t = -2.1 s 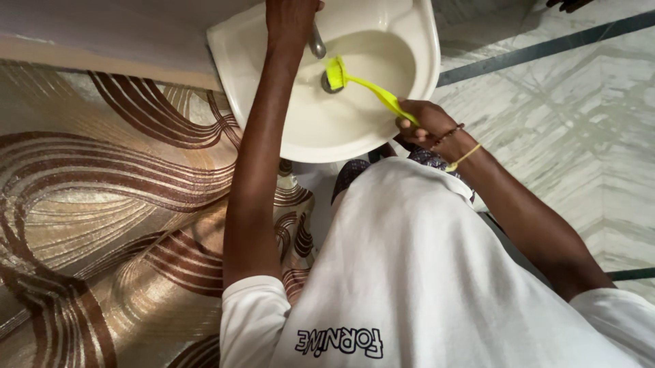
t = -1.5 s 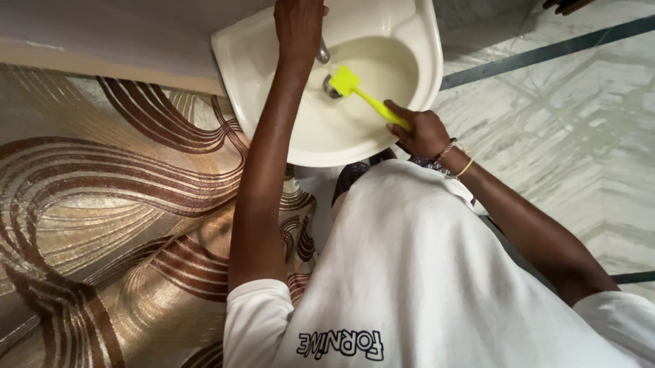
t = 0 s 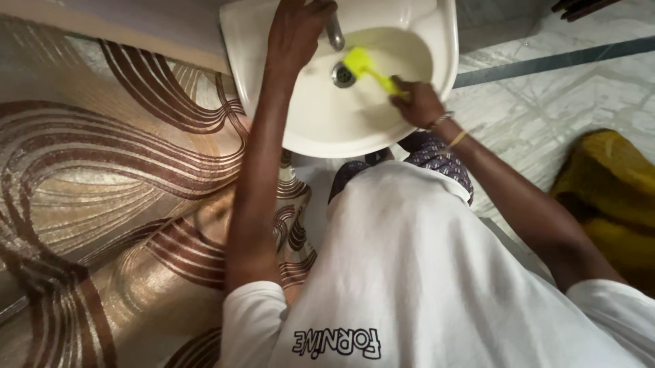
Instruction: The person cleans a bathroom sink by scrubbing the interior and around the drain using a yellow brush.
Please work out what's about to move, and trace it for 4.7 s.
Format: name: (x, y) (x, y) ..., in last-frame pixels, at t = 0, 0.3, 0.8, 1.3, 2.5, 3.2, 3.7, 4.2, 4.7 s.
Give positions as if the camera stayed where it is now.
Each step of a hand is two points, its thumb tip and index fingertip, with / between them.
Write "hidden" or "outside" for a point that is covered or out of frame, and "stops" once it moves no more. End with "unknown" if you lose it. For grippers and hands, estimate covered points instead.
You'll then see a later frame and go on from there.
yellow scrub brush: (377, 77) (376, 98) (364, 93) (346, 95) (370, 107) (382, 84) (383, 88) (367, 76) (319, 91)
left hand: (316, 25)/(327, 11) (274, 76)/(262, 61) (264, 104)/(246, 93) (261, 110)/(246, 99) (264, 106)/(250, 94) (265, 105)/(253, 94) (266, 104)/(254, 93) (266, 107)/(255, 95) (256, 112)/(248, 96)
right hand: (390, 98)/(392, 74) (393, 116)/(387, 94) (390, 104)/(386, 82) (375, 109)/(363, 87) (404, 109)/(390, 90) (413, 100)/(400, 75) (414, 102)/(401, 78) (396, 91)/(388, 68) (347, 115)/(345, 93)

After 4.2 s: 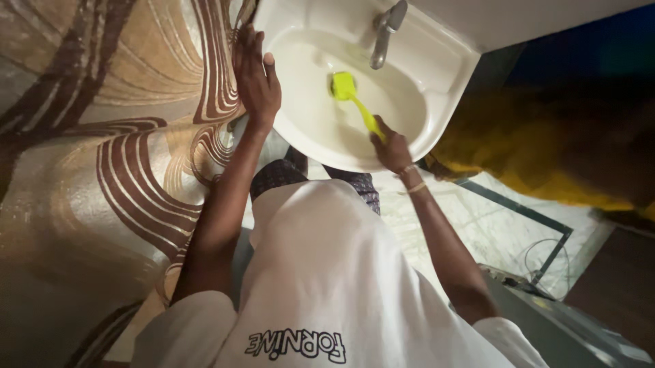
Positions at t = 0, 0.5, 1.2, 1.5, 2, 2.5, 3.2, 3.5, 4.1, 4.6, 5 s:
yellow scrub brush: (359, 106) (319, 85) (332, 109) (347, 124) (345, 121) (337, 124) (391, 120) (399, 108) (361, 105) (346, 95) (386, 129)
left hand: (270, 56)/(261, 33) (259, 52)/(256, 27) (257, 47)/(254, 23) (258, 45)/(255, 24) (259, 43)/(256, 22) (259, 42)/(243, 19) (223, 35)/(227, 54) (221, 26)/(222, 47) (220, 37)/(217, 53) (220, 40)/(222, 60) (221, 44)/(223, 54)
right hand: (372, 135)/(378, 115) (329, 124)/(336, 104) (344, 142)/(345, 119) (356, 147)/(359, 123) (355, 146)/(361, 123) (354, 148)/(360, 128) (394, 153)/(402, 135) (407, 136)/(414, 118) (375, 137)/(381, 124) (343, 103)/(346, 94) (402, 131)/(400, 126)

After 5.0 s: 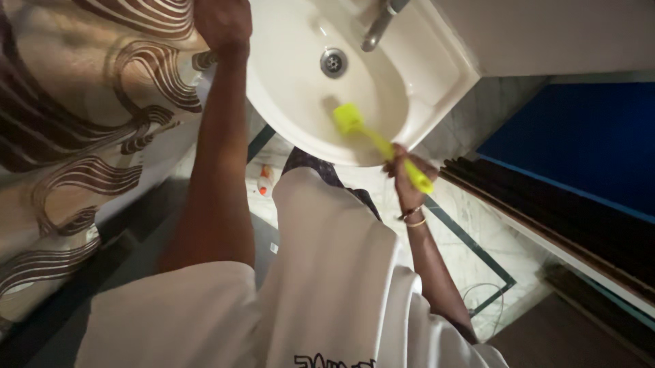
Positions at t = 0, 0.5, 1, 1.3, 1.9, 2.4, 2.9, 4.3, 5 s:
yellow scrub brush: (380, 144) (387, 150) (395, 153) (392, 152) (399, 125) (383, 123) (384, 123) (319, 70) (332, 92)
left hand: outside/(225, 0) outside outside outside outside outside/(225, 2) outside/(226, 3) outside outside
right hand: (395, 151)/(395, 145) (404, 149)/(399, 142) (417, 149)/(409, 145) (410, 149)/(403, 145) (400, 136)/(397, 129) (383, 134)/(381, 125) (408, 134)/(394, 120) (343, 94)/(336, 87) (357, 104)/(349, 100)

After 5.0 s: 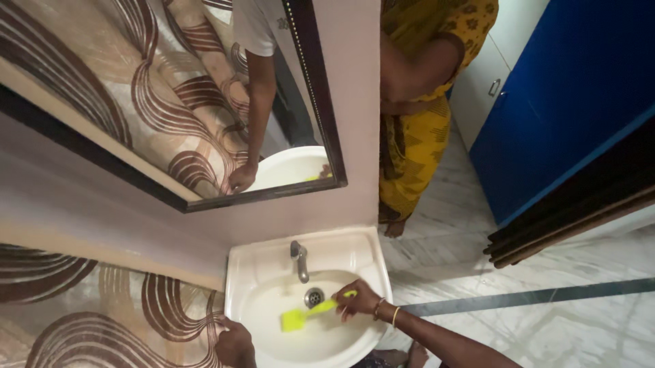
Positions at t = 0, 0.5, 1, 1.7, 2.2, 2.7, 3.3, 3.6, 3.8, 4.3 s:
yellow scrub brush: (319, 309) (334, 303) (335, 273) (330, 288) (333, 295) (334, 289) (336, 278) (334, 283) (336, 276) (346, 293)
left hand: (218, 309)/(229, 334) (219, 312)/(232, 337) (228, 303)/(241, 318) (231, 319)/(245, 332) (233, 319)/(244, 332) (236, 319)/(247, 331) (236, 318)/(248, 331) (235, 321)/(246, 332) (235, 323)/(247, 336) (234, 318)/(246, 330)
right hand: (335, 295)/(334, 298) (351, 294)/(349, 297) (353, 268)/(353, 264) (354, 287)/(346, 277) (351, 290)/(349, 279) (356, 287)/(353, 276) (358, 279)/(354, 267) (356, 283)/(352, 271) (355, 279)/(353, 267) (364, 285)/(364, 276)

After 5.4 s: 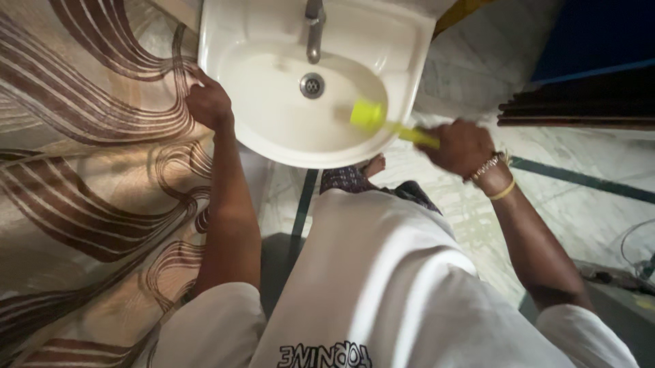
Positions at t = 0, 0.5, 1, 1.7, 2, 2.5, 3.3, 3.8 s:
yellow scrub brush: (397, 129) (382, 105) (329, 86) (295, 78) (291, 84) (308, 124) (325, 151) (370, 145)
left hand: (197, 66)/(204, 91) (196, 68)/(208, 93) (195, 67)/(208, 93) (192, 69)/(207, 96) (194, 70)/(205, 93) (209, 79)/(219, 97) (212, 81)/(213, 83) (216, 80)/(219, 84)
right hand: (417, 153)/(417, 134) (408, 125)/(401, 105) (366, 108)/(357, 92) (331, 101)/(324, 83) (312, 108)/(313, 96) (327, 146)/(330, 138) (350, 169)/(352, 154) (379, 166)/(381, 152)

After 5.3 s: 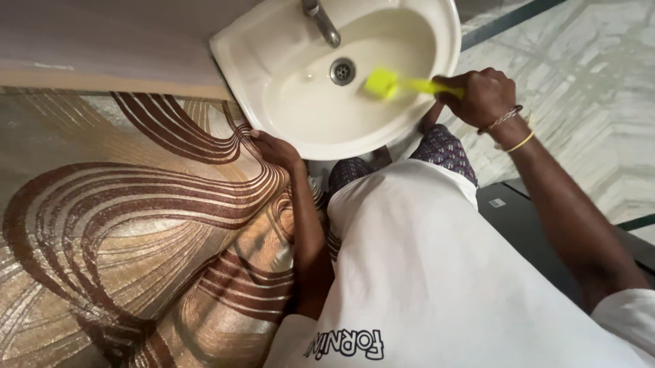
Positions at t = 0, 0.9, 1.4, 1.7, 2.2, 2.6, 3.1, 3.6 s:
yellow scrub brush: (414, 86) (358, 121) (342, 128) (324, 108) (329, 100) (370, 98) (344, 90) (327, 47)
left hand: (253, 132)/(263, 132) (251, 139)/(259, 129) (250, 141)/(250, 123) (250, 140)/(252, 124) (252, 139)/(266, 130) (262, 137)/(260, 128) (266, 129)/(272, 122) (357, 140)/(348, 143)
right hand: (438, 97)/(438, 80) (391, 122)/(389, 110) (369, 130)/(364, 118) (356, 122)/(353, 109) (359, 111)/(356, 99) (393, 102)/(391, 88) (378, 89)/(376, 73) (353, 26)/(338, 14)

